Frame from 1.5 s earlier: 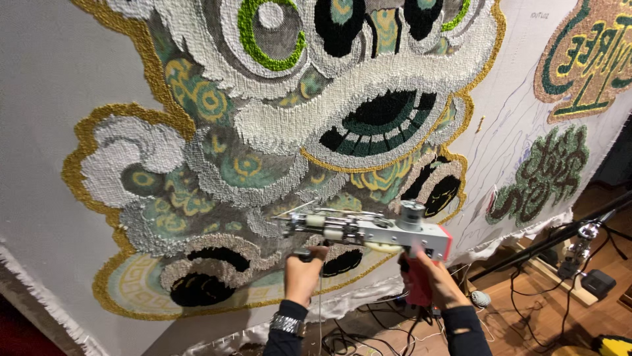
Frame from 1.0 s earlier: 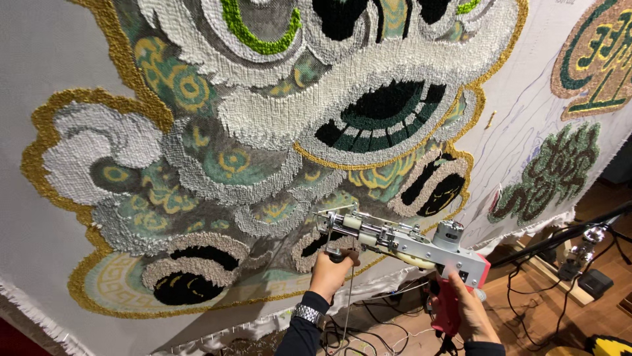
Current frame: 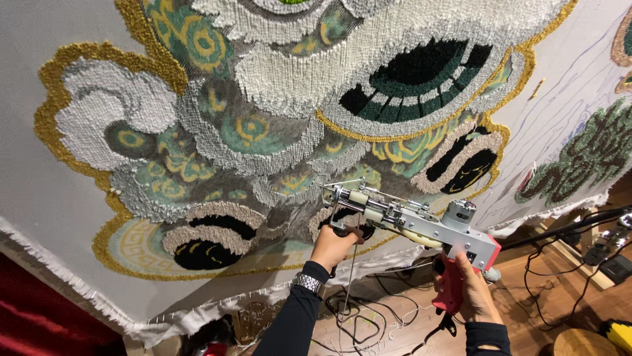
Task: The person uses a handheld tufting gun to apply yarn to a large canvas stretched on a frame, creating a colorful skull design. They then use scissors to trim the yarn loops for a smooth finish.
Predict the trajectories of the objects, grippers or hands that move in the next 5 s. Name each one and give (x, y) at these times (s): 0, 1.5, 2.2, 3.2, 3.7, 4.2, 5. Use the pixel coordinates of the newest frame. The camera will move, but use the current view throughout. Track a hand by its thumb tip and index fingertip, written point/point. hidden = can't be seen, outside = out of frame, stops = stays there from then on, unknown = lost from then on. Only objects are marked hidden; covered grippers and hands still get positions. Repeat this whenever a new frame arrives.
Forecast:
silver and red tufting gun: (427, 227) (385, 254) (392, 247) (371, 242) (364, 245) (359, 243) (345, 242)
left hand: (356, 236)/(360, 237) (324, 262)/(321, 272) (332, 253)/(332, 258) (303, 253)/(302, 258) (296, 254)/(290, 261) (293, 254)/(286, 261) (292, 233)/(283, 239)
right hand: (460, 253)/(447, 251) (418, 279)/(404, 286) (423, 270)/(410, 278) (402, 266)/(390, 270) (394, 270)/(385, 271) (387, 269)/(378, 275) (354, 269)/(354, 270)

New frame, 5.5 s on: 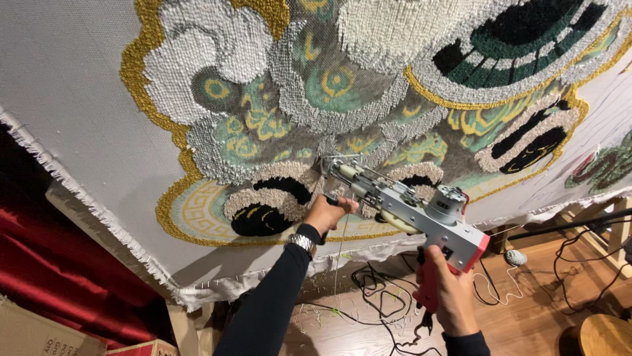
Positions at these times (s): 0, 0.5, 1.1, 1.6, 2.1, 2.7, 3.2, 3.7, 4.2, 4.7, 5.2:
silver and red tufting gun: (421, 220) (438, 230) (432, 228) (419, 220) (388, 213) (388, 211) (383, 210) (388, 208) (392, 206) (423, 204) (456, 206)
left hand: (354, 205)/(348, 212) (367, 220)/(355, 224) (364, 217)/(354, 220) (358, 206)/(352, 209) (347, 191)/(344, 202) (344, 189)/(341, 191) (339, 186)/(339, 187) (339, 183)/(338, 186) (339, 183)/(335, 188) (362, 196)/(361, 195) (383, 200)/(378, 204)
right hand: (433, 250)/(430, 251) (464, 262)/(448, 265) (457, 261)/(446, 262) (433, 251)/(430, 254) (382, 252)/(398, 253) (382, 248)/(391, 253) (376, 244)/(384, 248) (382, 239)/(388, 262) (387, 237)/(385, 248) (448, 235)/(438, 255) (488, 241)/(449, 242)

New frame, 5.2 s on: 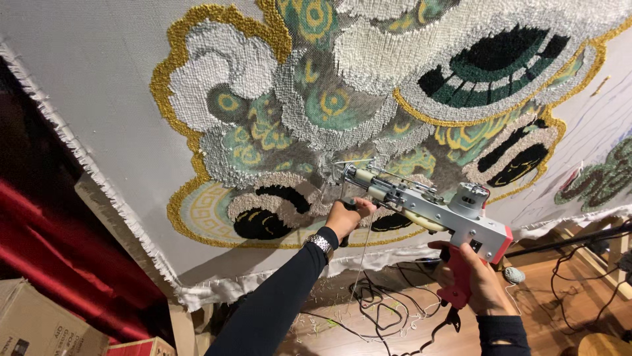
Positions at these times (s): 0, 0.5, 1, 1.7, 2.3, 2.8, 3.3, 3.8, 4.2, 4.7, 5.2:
silver and red tufting gun: (436, 214) (447, 216) (439, 221) (418, 217) (400, 208) (379, 210) (381, 209) (408, 209) (444, 220) (459, 225) (459, 226)
left hand: (373, 208)/(369, 212) (374, 208)/(371, 210) (373, 212)/(367, 212) (356, 223)/(352, 225) (345, 202)/(345, 206) (336, 198)/(335, 201) (328, 193)/(328, 199) (359, 201)/(355, 195) (374, 203)/(371, 210) (335, 181)/(321, 184) (321, 168)/(317, 173)
right hand: (463, 244)/(431, 246) (474, 247)/(437, 243) (468, 254)/(436, 251) (447, 247)/(420, 249) (409, 237)/(404, 245) (377, 240)/(382, 260) (378, 235)/(375, 248) (424, 240)/(414, 247) (467, 253)/(437, 251) (480, 260)/(444, 253) (481, 262)/(444, 255)

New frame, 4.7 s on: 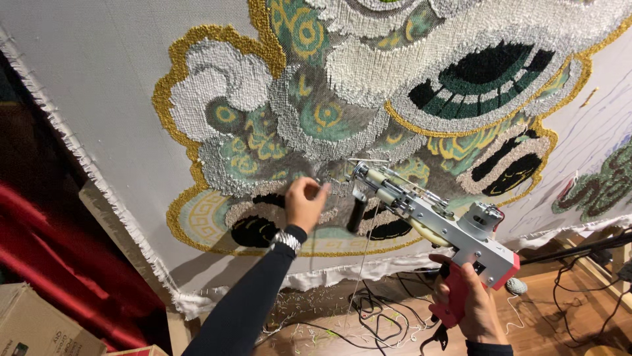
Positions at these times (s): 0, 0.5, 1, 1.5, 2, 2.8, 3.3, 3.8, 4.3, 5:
silver and red tufting gun: (447, 229) (448, 231) (440, 223) (432, 227) (434, 233) (446, 245) (451, 243) (429, 233) stops
left hand: (330, 187)/(316, 190) (317, 175)/(312, 179) (352, 212)/(343, 207) (365, 223)/(367, 225) (367, 232)/(366, 236) (375, 238)/(367, 243) (320, 180)/(341, 156) (311, 177)/(341, 158) (312, 177)/(341, 158) (320, 184)/(342, 153)
right hand: (466, 263)/(433, 257) (467, 265)/(434, 259) (467, 252)/(428, 254) (458, 258)/(433, 258) (459, 263)/(446, 272) (475, 277)/(445, 277) (476, 275)/(451, 283) (454, 264)/(437, 273) (449, 261)/(424, 266) (450, 262)/(424, 266)

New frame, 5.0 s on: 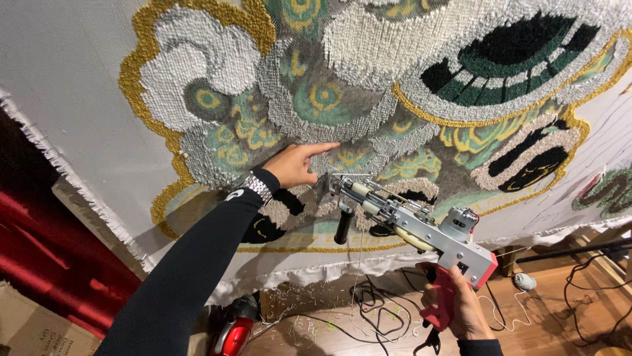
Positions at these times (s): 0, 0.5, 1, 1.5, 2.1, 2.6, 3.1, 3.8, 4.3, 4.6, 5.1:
silver and red tufting gun: (430, 233) (431, 231) (417, 221) (412, 219) (426, 222) (431, 224) (426, 219) (419, 216) (428, 213) stops
left hand: (312, 177)/(338, 142) (301, 156)/(329, 132) (301, 155)/(330, 133) (303, 156)/(330, 134) (356, 220)/(347, 205) (358, 218)/(357, 220) (355, 217)/(349, 223) (348, 219)/(347, 221) stops
right hand: (455, 267)/(426, 268) (457, 266)/(422, 264) (444, 257)/(416, 256) (433, 252)/(408, 252) (454, 254)/(422, 261) (458, 257)/(424, 263) (452, 252)/(417, 258) (442, 247)/(410, 254) (457, 243)/(421, 251) stops

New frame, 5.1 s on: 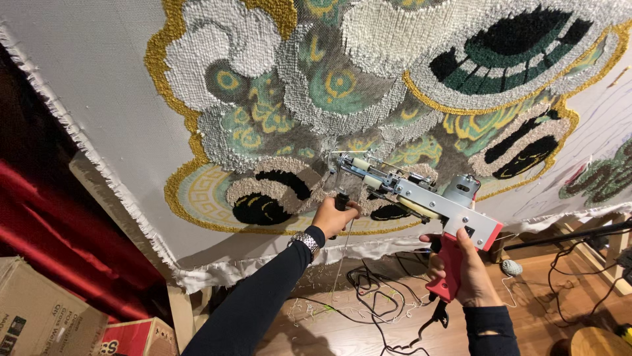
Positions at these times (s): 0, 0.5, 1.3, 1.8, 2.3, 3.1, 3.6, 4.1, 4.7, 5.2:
silver and red tufting gun: (433, 202) (430, 200) (378, 199) (374, 196) (377, 194) (383, 191) (388, 189) (397, 191) (453, 204) (453, 216)
left hand: (357, 212)/(356, 211) (355, 207)/(353, 210) (326, 187)/(317, 193) (311, 175)/(305, 178) (311, 173)/(304, 176) (314, 167)/(310, 177) (316, 165)/(311, 174) (339, 168)/(325, 181) (379, 189)/(377, 193) (377, 201)/(378, 202)
right hand: (462, 229)/(424, 239) (457, 226)/(420, 237) (370, 237)/(386, 220) (366, 231)/(374, 230) (369, 227)/(372, 240) (376, 220)/(381, 247) (381, 220)/(378, 230) (398, 223)/(390, 229) (480, 241)/(440, 237) (476, 254)/(450, 251)

